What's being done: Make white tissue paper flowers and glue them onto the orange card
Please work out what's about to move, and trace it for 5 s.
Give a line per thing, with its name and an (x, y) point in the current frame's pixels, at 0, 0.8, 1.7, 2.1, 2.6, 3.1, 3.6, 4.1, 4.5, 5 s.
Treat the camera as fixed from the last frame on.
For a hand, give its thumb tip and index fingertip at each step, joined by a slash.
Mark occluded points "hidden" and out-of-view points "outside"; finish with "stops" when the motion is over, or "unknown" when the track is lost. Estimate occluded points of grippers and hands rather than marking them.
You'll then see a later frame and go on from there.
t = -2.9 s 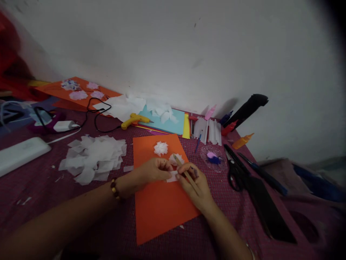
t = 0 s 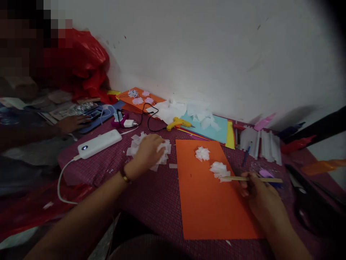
flat wooden stick: (252, 179) (255, 179) (254, 179) (259, 177) (240, 178) (245, 186) (245, 185) (237, 183) (264, 182) (247, 181)
small white tissue piece: hidden hidden hidden (199, 159) (223, 185) (224, 181) (223, 182) (220, 181) (202, 149) (206, 159)
left hand: (165, 147)/(165, 146) (172, 143)/(167, 146) (169, 151)/(168, 149) (200, 154)/(194, 154) (234, 184)/(225, 183) (229, 187)/(226, 182) (222, 177)/(218, 180) (225, 183)/(221, 179) (202, 149)/(199, 150) (203, 160)/(202, 161)

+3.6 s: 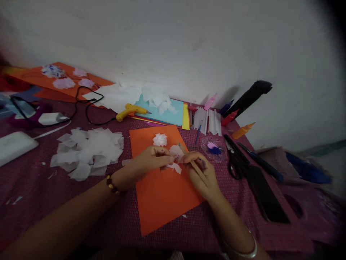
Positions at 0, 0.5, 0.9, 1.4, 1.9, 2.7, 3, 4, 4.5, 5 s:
flat wooden stick: (193, 163) (186, 164) (206, 157) (195, 159) (211, 154) (196, 156) (197, 155) (178, 178) (173, 176) (170, 178)
small white tissue piece: (175, 167) (172, 166) (153, 137) (160, 147) (159, 144) (174, 156) (175, 157) hidden hidden hidden
left hand: (174, 161)/(171, 165) (177, 167)/(174, 164) (152, 137)/(150, 139) (157, 148)/(157, 150) (154, 146)/(154, 148) (169, 155)/(172, 157) (174, 155)/(171, 158) (164, 150)/(170, 150) (163, 150)/(169, 151) (167, 153)/(169, 152)
right hand: (187, 167)/(185, 165) (178, 168)/(181, 166) (198, 155)/(190, 153) (188, 158)/(183, 160) (203, 153)/(199, 154) (189, 155)/(183, 156) (191, 154)/(187, 156) (178, 172)/(171, 170) (176, 171)/(172, 173) (172, 173)/(169, 175)

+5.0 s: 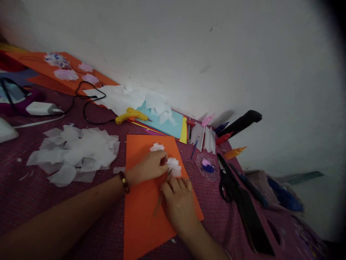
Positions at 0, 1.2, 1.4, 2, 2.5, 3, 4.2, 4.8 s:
flat wooden stick: (163, 193) (202, 170) (203, 167) (198, 166) (203, 167) (199, 166) stops
left hand: (163, 165)/(165, 165) (162, 167)/(173, 170) (164, 161)/(173, 162) (165, 167)/(175, 166) (164, 162)/(171, 164) (165, 166)/(169, 173) (72, 125)/(81, 136) (85, 161)/(107, 155)
right hand: (165, 187)/(162, 190) (198, 167)/(192, 168) (202, 165)/(196, 165) (195, 163)/(189, 166) (201, 164)/(195, 166) (197, 163)/(191, 166) (197, 166)/(194, 166) (201, 166)/(198, 167)

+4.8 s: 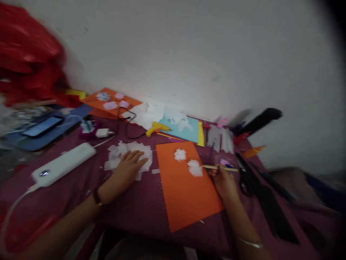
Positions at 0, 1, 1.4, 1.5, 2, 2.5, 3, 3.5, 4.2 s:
small white tissue piece: hidden (183, 156) (187, 160) (186, 159) (184, 158) (186, 159) (187, 159) (187, 160) (192, 175)
left hand: (136, 166)/(148, 161) (185, 156)/(184, 159) (183, 160)/(188, 161) (182, 158)/(187, 159) (183, 159)/(185, 157) (183, 160)/(183, 162) (183, 160)/(184, 162) (183, 160)/(185, 162) (186, 176)/(192, 177)
right hand: (220, 166)/(217, 167) (216, 170)/(210, 171) (212, 171)/(206, 171) (212, 170)/(205, 171) (214, 170)/(207, 170) (214, 169)/(209, 168) (218, 170)/(213, 170) (213, 171)/(209, 171) (213, 170)/(210, 170)

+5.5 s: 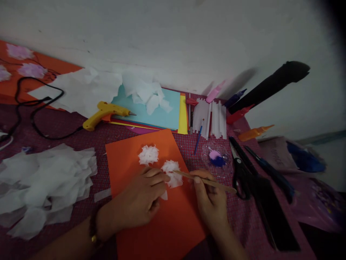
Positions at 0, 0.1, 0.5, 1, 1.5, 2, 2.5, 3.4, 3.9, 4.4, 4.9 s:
flat wooden stick: (204, 181) (205, 180) (205, 180) (203, 183) (203, 180) (201, 177) (200, 171) (199, 172) (201, 172) (211, 174) (198, 180)
small white tissue piece: (164, 195) (164, 195) (162, 190) (163, 191) (164, 193) (171, 190) (166, 165) (177, 157) (170, 171) hidden hidden
left hand: (154, 197)/(163, 200) (154, 197)/(162, 200) (154, 191)/(161, 194) (156, 193)/(164, 196) (154, 196)/(162, 200) (172, 188)/(170, 188) (168, 164)/(162, 166) (166, 163)/(177, 151) (165, 177)/(165, 180) (166, 183)/(172, 182) (155, 178)/(166, 177)
right hand: (196, 178)/(190, 178) (197, 177)/(191, 177) (196, 178)/(191, 178) (196, 181)/(190, 182) (194, 178)/(188, 178) (194, 175)/(188, 176) (197, 169)/(191, 169) (196, 169)/(191, 170) (196, 169)/(190, 169) (206, 171)/(199, 171) (192, 179)/(185, 181)

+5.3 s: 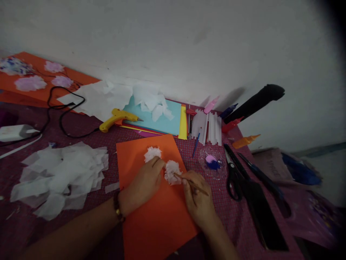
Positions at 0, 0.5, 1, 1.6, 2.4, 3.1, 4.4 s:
flat wooden stick: (191, 183) (184, 184) (192, 179) (200, 163) (188, 174) (207, 170) (204, 169)
left hand: (154, 173)/(165, 172) (169, 175)/(174, 162) (172, 180)/(175, 174) (168, 178)/(172, 177) (164, 174)/(170, 172) (158, 173)/(171, 172) (169, 182)/(180, 168)
right hand: (184, 181)/(179, 181) (180, 182)/(175, 185) (186, 179)/(180, 183) (199, 160)/(193, 162) (183, 172)/(179, 178) (204, 167)/(198, 168) (201, 167)/(197, 170)

